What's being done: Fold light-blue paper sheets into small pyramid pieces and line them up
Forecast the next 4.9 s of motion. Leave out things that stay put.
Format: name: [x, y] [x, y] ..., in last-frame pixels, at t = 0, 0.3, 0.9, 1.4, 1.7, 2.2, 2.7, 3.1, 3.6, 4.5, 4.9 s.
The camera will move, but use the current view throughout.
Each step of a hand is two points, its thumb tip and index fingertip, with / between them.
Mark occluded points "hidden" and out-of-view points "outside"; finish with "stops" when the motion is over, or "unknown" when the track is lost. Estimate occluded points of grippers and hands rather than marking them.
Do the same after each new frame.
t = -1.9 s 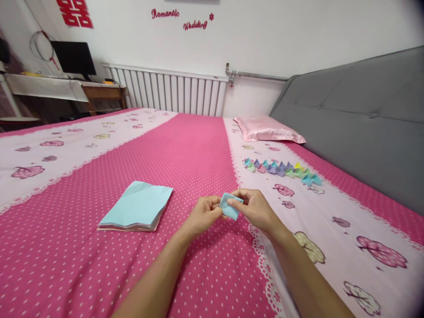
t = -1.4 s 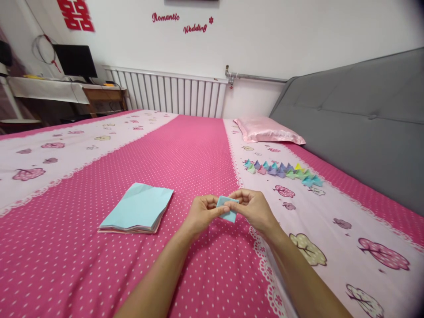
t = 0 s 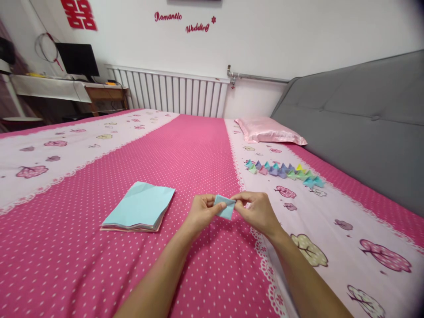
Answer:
small folded light-blue paper piece: [225, 207] [219, 198] [227, 191] [227, 195] [227, 189] [225, 190] [226, 192] [227, 198] [230, 206] [220, 193] [223, 199]
left hand: [230, 204]/[228, 206] [222, 195]/[223, 196] [223, 195]/[219, 185] [227, 198]/[226, 191] [227, 198]/[226, 193] [224, 195]/[224, 192] [225, 196]/[226, 185] [226, 198]/[229, 192] [227, 199]/[231, 194] [226, 196]/[224, 202] [226, 201]/[226, 207]
right hand: [239, 201]/[230, 201] [225, 202]/[226, 195] [233, 197]/[231, 196] [237, 197]/[229, 193] [235, 197]/[229, 191] [230, 196]/[227, 194] [231, 195]/[232, 188] [229, 195]/[227, 191] [229, 196]/[230, 203] [223, 199]/[221, 202] [229, 199]/[226, 197]

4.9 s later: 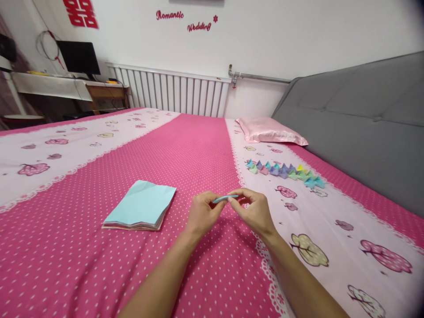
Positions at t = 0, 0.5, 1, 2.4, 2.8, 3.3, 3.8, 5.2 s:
small folded light-blue paper piece: [225, 198] [226, 201] [227, 202] [230, 198] [233, 206] [226, 199] [225, 198] [229, 201]
left hand: [227, 200]/[227, 206] [229, 202]/[229, 210] [230, 204]/[230, 208] [222, 201]/[230, 201] [233, 205]/[229, 207] [234, 207]/[224, 196] [235, 205]/[232, 195] [239, 207]/[243, 197]
right hand: [231, 198]/[227, 196] [231, 201]/[228, 199] [237, 201]/[228, 196] [232, 198]/[231, 199] [233, 201]/[230, 200] [231, 200]/[228, 186] [230, 198]/[227, 189] [233, 197]/[227, 192]

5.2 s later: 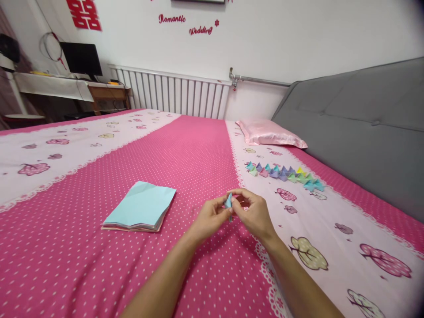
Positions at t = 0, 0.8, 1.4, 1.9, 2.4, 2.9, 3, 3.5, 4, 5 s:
small folded light-blue paper piece: [229, 203] [223, 199] [228, 200] [231, 203] [231, 203] [227, 195] [226, 197] [223, 208] [223, 208] [223, 212]
left hand: [239, 209]/[243, 199] [227, 198]/[228, 188] [237, 207]/[229, 197] [237, 210]/[232, 215] [237, 209]/[230, 214] [226, 198]/[224, 193] [222, 196]/[223, 193] [218, 205]/[222, 206] [218, 210]/[222, 210] [218, 210]/[222, 212]
right hand: [233, 199]/[227, 194] [230, 204]/[219, 197] [229, 199]/[231, 187] [231, 197]/[230, 200] [231, 196]/[231, 199] [234, 197]/[232, 195] [233, 197]/[230, 197] [227, 205]/[223, 206] [226, 208]/[223, 209] [226, 209]/[223, 212]

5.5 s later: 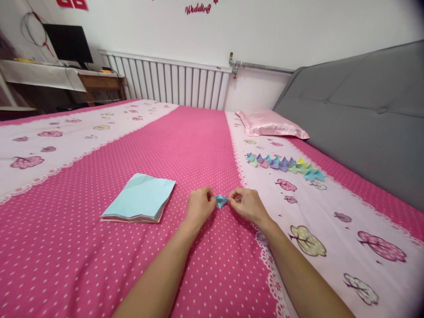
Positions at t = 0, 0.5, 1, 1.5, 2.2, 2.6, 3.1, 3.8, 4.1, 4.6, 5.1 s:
small folded light-blue paper piece: [221, 201] [220, 201] [221, 201] [220, 201] [220, 201] [220, 201] [221, 202] [222, 189] [219, 191] [216, 199] [216, 198]
left hand: [210, 198]/[213, 199] [209, 198]/[212, 199] [209, 196]/[213, 196] [209, 196]/[213, 196] [218, 205]/[218, 203] [219, 203]/[220, 205] [219, 204]/[221, 203] [224, 191]/[220, 178] [219, 188]/[224, 184] [221, 192]/[222, 191] [219, 191]/[221, 189]
right hand: [231, 199]/[230, 202] [230, 199]/[229, 203] [227, 200]/[225, 201] [226, 203]/[224, 208] [226, 204]/[223, 208] [225, 202]/[224, 208] [226, 202]/[221, 198] [226, 193]/[225, 194] [221, 198]/[218, 196] [219, 200]/[216, 193] [218, 200]/[215, 198]

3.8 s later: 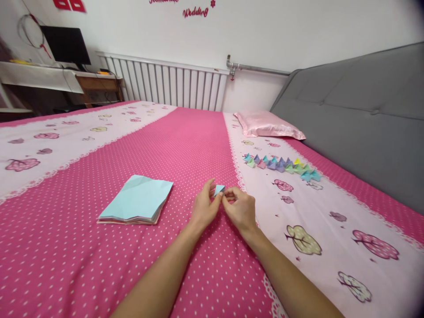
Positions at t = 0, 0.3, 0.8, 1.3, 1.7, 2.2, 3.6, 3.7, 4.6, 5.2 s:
small folded light-blue paper piece: [219, 190] [216, 192] [213, 200] [213, 200] [214, 199] [220, 195] [212, 189] [216, 186] [299, 174] [298, 173]
left hand: [221, 193]/[217, 179] [216, 190]/[221, 185] [218, 193]/[219, 192] [216, 193]/[218, 190] [218, 192]/[220, 190] [227, 196]/[228, 194] [204, 180]/[212, 183] [205, 180]/[212, 184] [227, 194]/[225, 195] [226, 195]/[225, 196]
right hand: [223, 194]/[222, 195] [218, 199]/[216, 197] [216, 202]/[213, 194] [215, 201]/[212, 200] [217, 200]/[215, 200] [224, 201]/[224, 207] [218, 200]/[215, 198] [223, 195]/[220, 195] [304, 179]/[300, 176] [303, 176]/[299, 174]

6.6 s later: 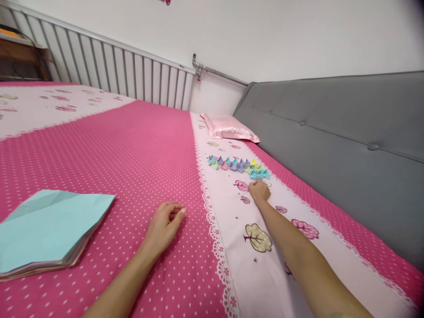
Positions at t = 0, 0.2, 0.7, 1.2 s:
left hand: [184, 209]/[185, 209] [184, 209]/[184, 210] [181, 230]/[183, 224] outside/[161, 313]
right hand: [255, 183]/[255, 183] [253, 185]/[254, 184] [252, 207]/[256, 199] [275, 254]/[278, 237]

